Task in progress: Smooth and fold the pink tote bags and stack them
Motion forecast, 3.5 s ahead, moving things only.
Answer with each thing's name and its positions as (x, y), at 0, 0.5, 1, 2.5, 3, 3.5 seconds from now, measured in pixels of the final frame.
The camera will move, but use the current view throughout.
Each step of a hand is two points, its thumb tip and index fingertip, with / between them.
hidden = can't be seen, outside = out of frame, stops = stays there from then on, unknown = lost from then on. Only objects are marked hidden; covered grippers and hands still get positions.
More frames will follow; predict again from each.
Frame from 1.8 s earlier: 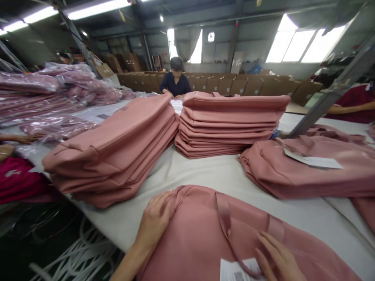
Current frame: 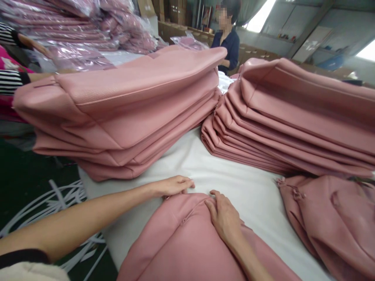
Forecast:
pink tote bag with white tag: (196, 246) outside outside outside outside outside
left hand: (196, 187)/(193, 190) (221, 227)/(235, 212) (243, 230)/(255, 219) outside unknown
right hand: (209, 200)/(211, 194) (253, 230)/(247, 209) outside outside outside outside

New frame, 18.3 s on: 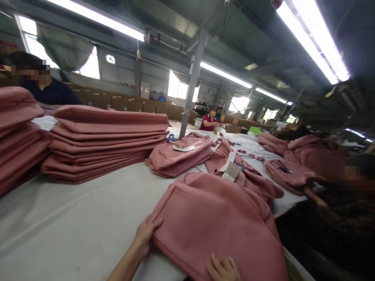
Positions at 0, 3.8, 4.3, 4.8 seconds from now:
pink tote bag with black and white tags: (217, 226) hidden (134, 221) (127, 227)

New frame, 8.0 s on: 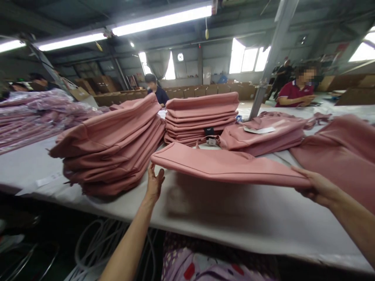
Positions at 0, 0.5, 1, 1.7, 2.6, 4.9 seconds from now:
pink tote bag with black and white tags: (226, 164) (224, 154) (212, 153) (210, 191) (214, 179) (203, 188)
left hand: (164, 170)/(159, 162) (172, 149)/(169, 149) unknown
right hand: (289, 168)/(295, 175) (294, 156)/(289, 154) (272, 153)/(273, 153) (287, 213)/(276, 207) (275, 176)/(276, 175) (256, 222)/(264, 215)

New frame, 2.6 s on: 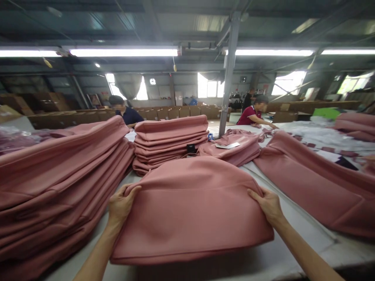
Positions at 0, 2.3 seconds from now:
pink tote bag with black and white tags: (193, 209) (181, 226)
left hand: (139, 189)/(136, 188) (138, 201)/(127, 209)
right hand: (248, 192)/(248, 190) (241, 251)/(247, 239)

